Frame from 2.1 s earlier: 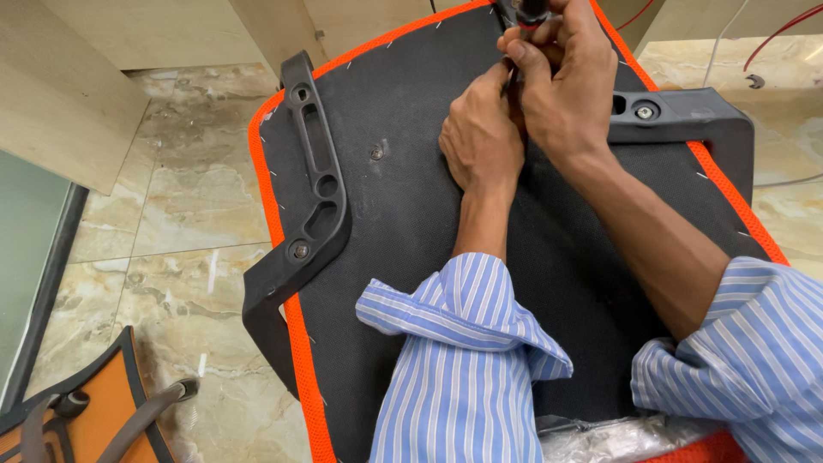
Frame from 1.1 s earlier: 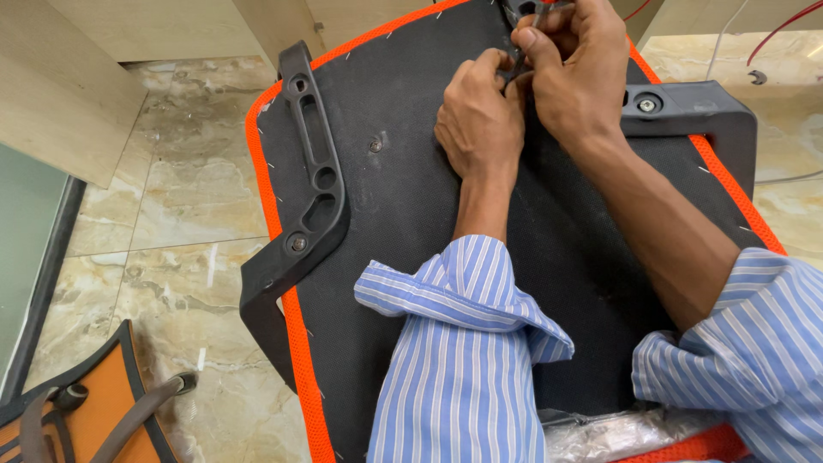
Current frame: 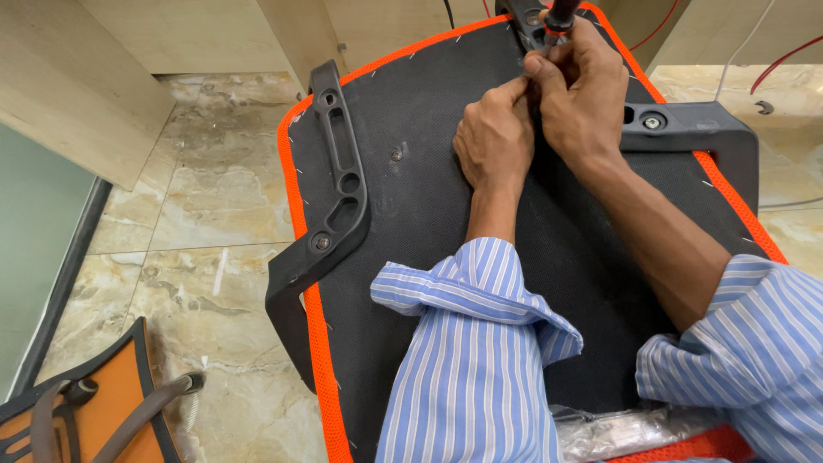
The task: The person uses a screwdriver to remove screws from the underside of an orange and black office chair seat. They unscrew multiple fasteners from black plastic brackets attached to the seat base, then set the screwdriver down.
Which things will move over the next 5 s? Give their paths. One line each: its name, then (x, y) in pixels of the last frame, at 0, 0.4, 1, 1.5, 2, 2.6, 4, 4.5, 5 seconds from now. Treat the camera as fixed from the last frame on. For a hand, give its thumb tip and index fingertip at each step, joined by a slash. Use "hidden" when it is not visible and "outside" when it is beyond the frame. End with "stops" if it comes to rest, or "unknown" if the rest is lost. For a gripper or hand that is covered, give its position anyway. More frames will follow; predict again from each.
red and black screwdriver: (557, 26) (555, 27) (552, 30) (545, 38) (542, 43) (553, 42) (549, 39) (556, 40) (544, 47)
left hand: (523, 85)/(528, 77) (524, 80)/(524, 91) (531, 84)/(530, 94) (525, 86)/(535, 89) (529, 84)/(524, 96) (535, 93)/(530, 94) (531, 94)/(531, 108) (527, 95)/(527, 113) (532, 103)/(532, 111)
right hand: (533, 58)/(545, 22) (544, 61)/(542, 37) (522, 62)/(536, 49) (539, 63)/(540, 26) (521, 67)/(535, 61) (546, 66)/(547, 38) (537, 72)/(542, 48) stops

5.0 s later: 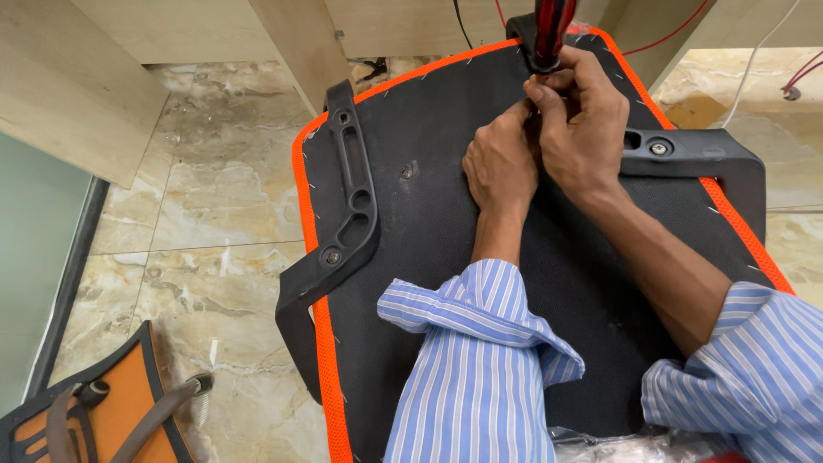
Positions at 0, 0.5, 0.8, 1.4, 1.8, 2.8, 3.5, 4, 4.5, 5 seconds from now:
red and black screwdriver: (547, 54) (580, 57) (563, 56) (588, 43) (569, 36) (545, 36) (550, 49) (546, 54) (578, 55) (611, 66)
left hand: (534, 109)/(534, 117) (530, 105)/(530, 106) (532, 108)/(537, 116) (546, 106)/(541, 114) (541, 109)/(538, 104) (551, 102)/(525, 116) (526, 115)/(534, 110) (532, 125)/(533, 115) stops
right hand: (538, 83)/(544, 52) (532, 87)/(557, 59) (539, 86)/(552, 53) (540, 64)/(574, 34) (546, 54)/(578, 12) (553, 51)/(545, 37) (584, 39)/(542, 54) (576, 54)/(530, 71) (602, 38)/(572, 53) (587, 51)/(598, 39)

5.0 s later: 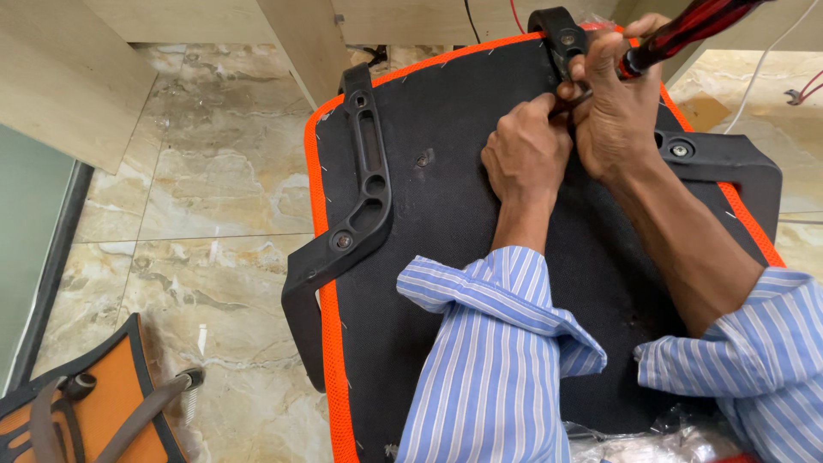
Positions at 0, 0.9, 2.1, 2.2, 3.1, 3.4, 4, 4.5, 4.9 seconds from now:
red and black screwdriver: (639, 59) (587, 34) (591, 33) (592, 33) (575, 54) (580, 31) (582, 36) (580, 37) (597, 32)
left hand: (552, 117)/(552, 106) (572, 96)/(558, 100) (554, 103)/(560, 85) (546, 104)/(555, 82) (555, 110)/(553, 100) (551, 110)/(555, 105) (550, 113)/(558, 100) (569, 102)/(563, 92) (570, 99)/(562, 95)
right hand: (617, 42)/(625, 30) (641, 7)/(589, 25) (636, 8)/(598, 19) (637, 21)/(610, 12) (638, 37)/(572, 45) (604, 31)/(586, 29) (622, 18)/(574, 29) (606, 20)/(575, 32) (572, 31)/(575, 28)

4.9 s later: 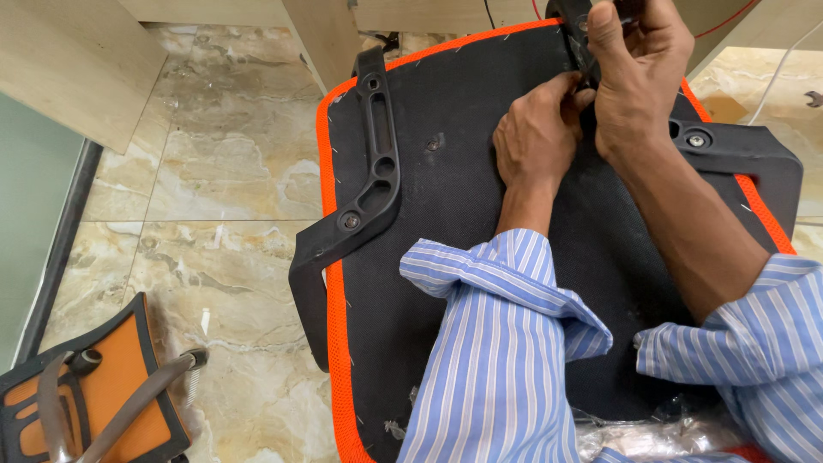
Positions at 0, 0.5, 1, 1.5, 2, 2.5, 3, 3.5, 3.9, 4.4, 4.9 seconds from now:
red and black screwdriver: (622, 13) (604, 11) (623, 21) (626, 19) (597, 27) (513, 68) (510, 71) (506, 80) (433, 71) (436, 52) (416, 30)
small metal screw: hidden hidden hidden (545, 96) (480, 122) (418, 145) (423, 142) hidden hidden hidden hidden
left hand: (588, 85)/(581, 81) (580, 94)/(577, 102) (565, 115)/(580, 99) (561, 84)/(550, 100) (418, 100)/(450, 122) (425, 159)/(402, 135) (421, 160)/(414, 142) (424, 156)/(419, 138) (425, 131)/(424, 133) (429, 122)/(427, 129) (435, 126)/(434, 134)
right hand: (597, 10)/(599, 9) (613, 12)/(605, 12) (652, 4)/(635, 10) (653, 3)/(636, 14) (604, 19)/(592, 14) (492, 80)/(489, 70) (481, 98)/(482, 78) (464, 106)/(477, 84) (408, 111)/(432, 73) (409, 91)/(445, 31) (382, 34)/outside

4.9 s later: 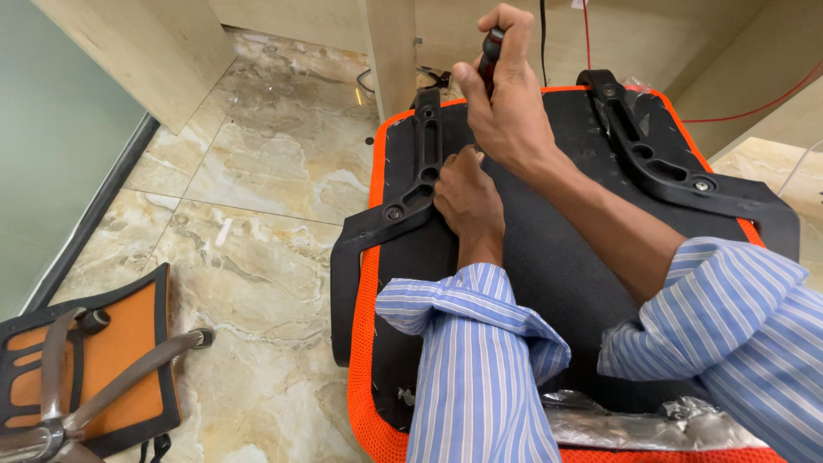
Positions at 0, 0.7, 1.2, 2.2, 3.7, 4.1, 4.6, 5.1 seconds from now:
red and black screwdriver: (489, 67) (501, 84) (507, 75) (539, 67) (540, 76) (545, 76) (539, 80) (525, 78)
left hand: (485, 151)/(481, 158) (484, 156)/(483, 164) (486, 151)/(485, 161) (512, 151)/(497, 156) (514, 151)/(504, 149) (516, 154)/(506, 148) (517, 154)/(504, 145) (516, 150)/(500, 152)
right hand: (459, 67)/(488, 29) (475, 64)/(506, 36) (471, 87)/(519, 54) (502, 85)/(542, 51) (513, 92)/(547, 62) (517, 98)/(547, 73) (516, 94)/(535, 75) (514, 91)/(526, 60)

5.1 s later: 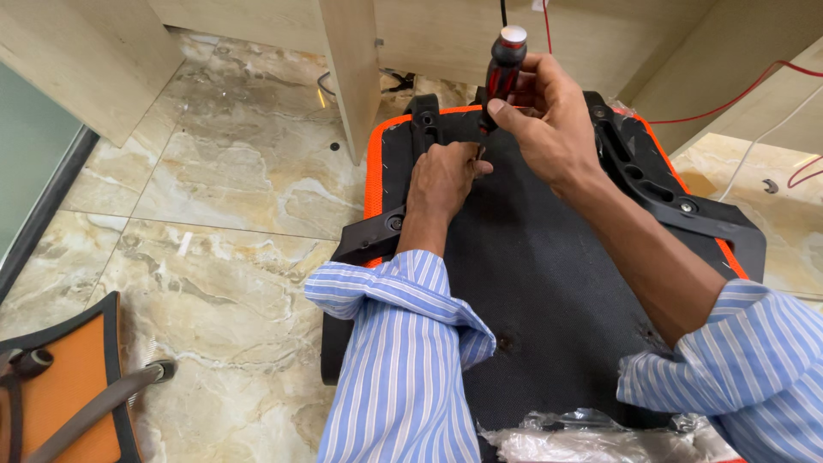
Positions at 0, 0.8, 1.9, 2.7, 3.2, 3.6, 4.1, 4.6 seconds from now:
red and black screwdriver: (499, 87) (514, 85) (512, 84) (509, 85) (518, 83) (515, 83) (526, 87) (535, 91)
right hand: (488, 102)/(499, 68) (496, 98)/(516, 58) (496, 102)/(513, 59) (482, 97)/(507, 67) (498, 103)/(508, 55) (494, 97)/(524, 59) (492, 102)/(531, 67) (492, 106)/(527, 73)

